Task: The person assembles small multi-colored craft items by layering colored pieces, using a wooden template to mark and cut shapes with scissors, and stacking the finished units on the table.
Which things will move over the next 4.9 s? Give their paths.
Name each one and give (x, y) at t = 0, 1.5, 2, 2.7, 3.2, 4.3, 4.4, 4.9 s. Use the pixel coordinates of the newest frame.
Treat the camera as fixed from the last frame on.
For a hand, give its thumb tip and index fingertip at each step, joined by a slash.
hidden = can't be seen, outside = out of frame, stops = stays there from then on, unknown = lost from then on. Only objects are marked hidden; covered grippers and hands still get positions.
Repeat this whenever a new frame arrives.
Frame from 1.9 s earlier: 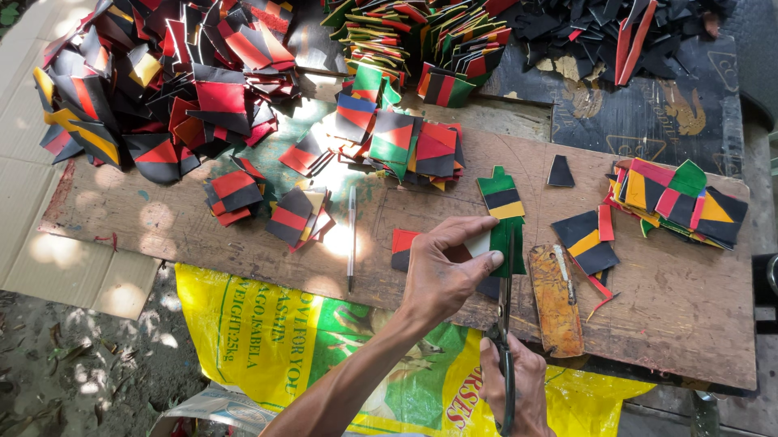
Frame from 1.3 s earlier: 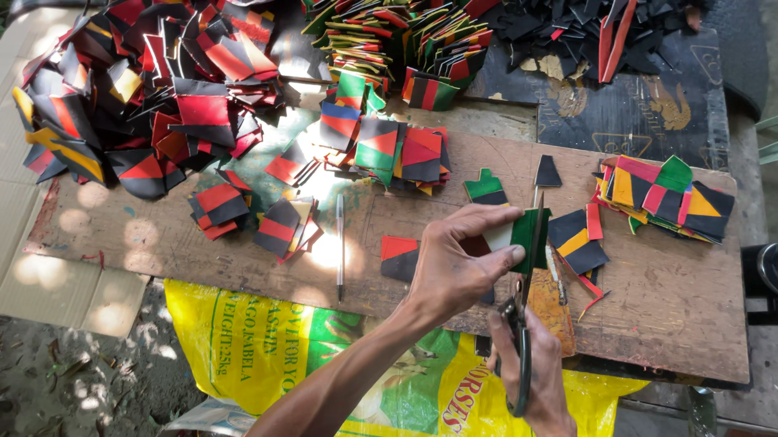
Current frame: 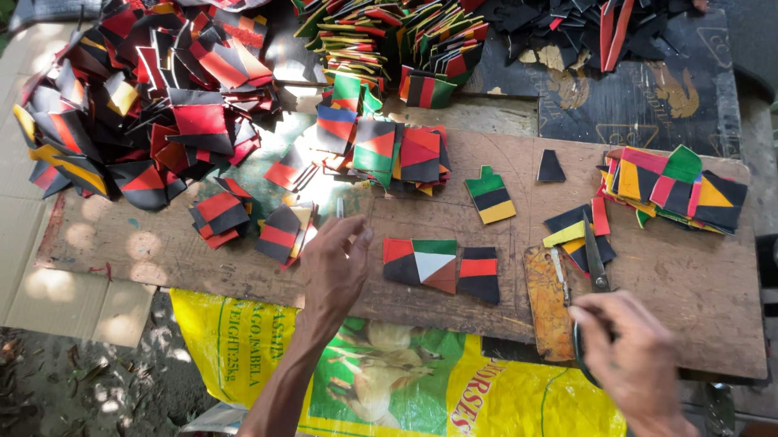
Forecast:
black-handled scissors: (599, 285) (573, 300) stops
green, white and brown patch: (434, 265) (696, 207) (710, 181) (712, 179) (712, 178) (773, 158) (771, 159) outside
red and black patch: (400, 261) (559, 195) (665, 164) (666, 163) (669, 163) hidden hidden hidden
black patch with red stripe: (479, 274) outside outside outside outside outside outside outside
left hand: (373, 239)/(368, 226) (522, 182)/(527, 173) (640, 146)/(653, 145) (640, 146)/(649, 147) (636, 145)/(647, 146) (670, 212)/(713, 156) (667, 210)/(711, 157) (663, 209)/(712, 152)
right hand: (579, 315)/(584, 303) (714, 210)/(708, 206) (723, 180)/(724, 176) (721, 179)/(721, 172) (710, 180)/(713, 172) (730, 229)/(764, 160) (730, 229)/(765, 157) (724, 229)/outside

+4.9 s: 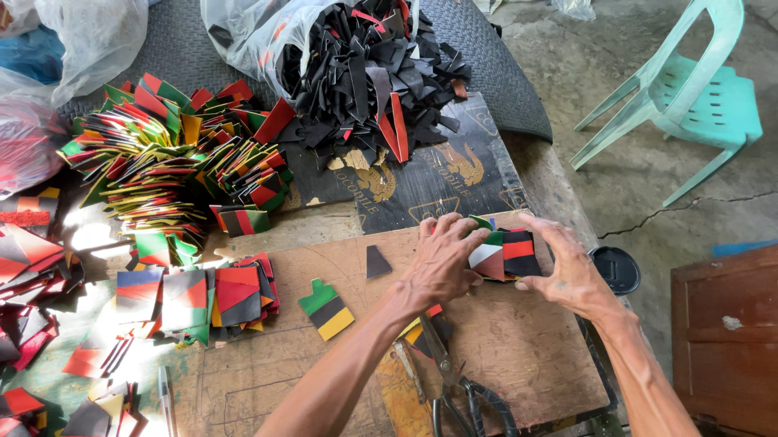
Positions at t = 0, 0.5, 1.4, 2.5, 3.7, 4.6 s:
black-handled scissors: (450, 374) (450, 374) (478, 367) (496, 377) (479, 362) (473, 370)
black patch with red stripe: (520, 254) (515, 261) (493, 277) stops
yellow offcut strip: (410, 327) (410, 327) (410, 327) (410, 327) (414, 303) (360, 355)
red offcut strip: (434, 310) (434, 310) (434, 310) (434, 310) (431, 374) (451, 369)
left hand: (472, 282)/(485, 227) (441, 280)/(444, 224) (270, 436)/(265, 414) (372, 368)/(365, 358) (394, 322)/(399, 305) (358, 373)/(363, 372)
right hand: (519, 288)/(524, 215) (501, 295)/(496, 236) (466, 403)/(466, 392) (477, 376)/(490, 351) (449, 395)/(450, 384) (442, 371)/(443, 361)

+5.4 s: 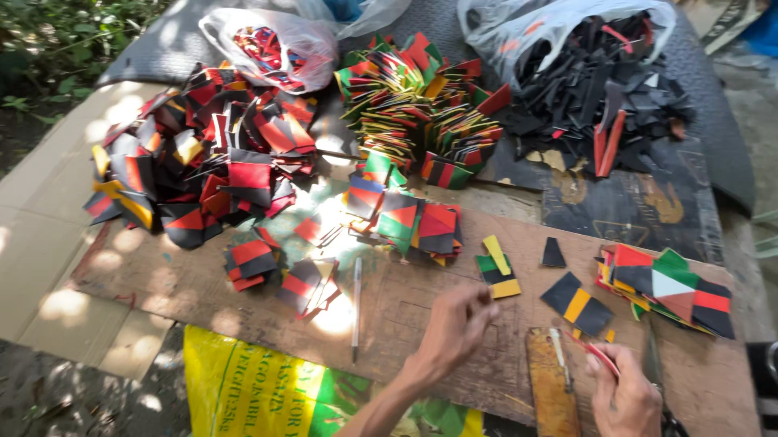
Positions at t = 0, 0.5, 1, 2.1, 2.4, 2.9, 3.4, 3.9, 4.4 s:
red offcut strip: (601, 357) (536, 269) stops
green, red and black patch: (397, 216) (397, 216) (397, 216) (410, 217) (404, 213) (446, 317) (453, 328) stops
left hand: (496, 310)/(488, 292) (360, 325)/(350, 314) (293, 293)/(285, 283) (396, 226)/(412, 193) (406, 206)/(409, 187) (424, 328)/(409, 297) (431, 351)/(428, 305) (409, 327)/(412, 308) (422, 331)/(418, 325)
right hand: (595, 357)/(597, 348) (489, 309)/(489, 300) (454, 325)/(450, 317) (452, 327)/(450, 320) (452, 327)/(450, 320) (490, 340)/(491, 323) (468, 364)/(474, 335) (492, 353)/(493, 335) (485, 268)/(486, 261)

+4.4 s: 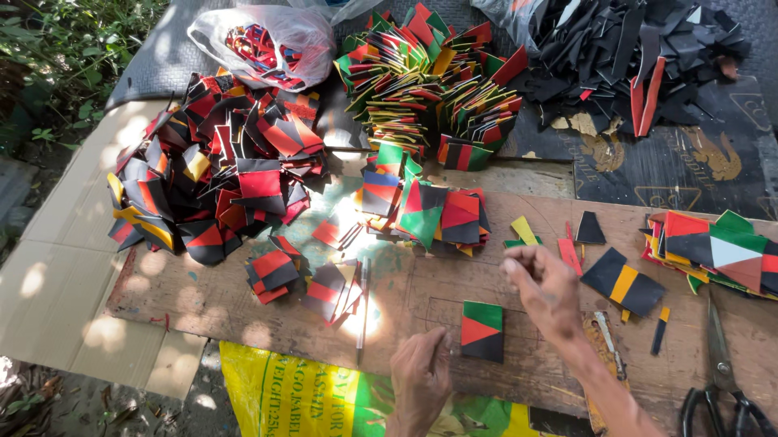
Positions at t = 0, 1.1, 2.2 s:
two-tone red and black patch: (461, 216) (531, 339) (526, 337)
left hand: (448, 339)/(443, 333) (476, 367)/(472, 316) (488, 367)/(489, 315)
right hand: (508, 264)/(508, 256) (538, 378)/(546, 318) (529, 368)/(540, 310)

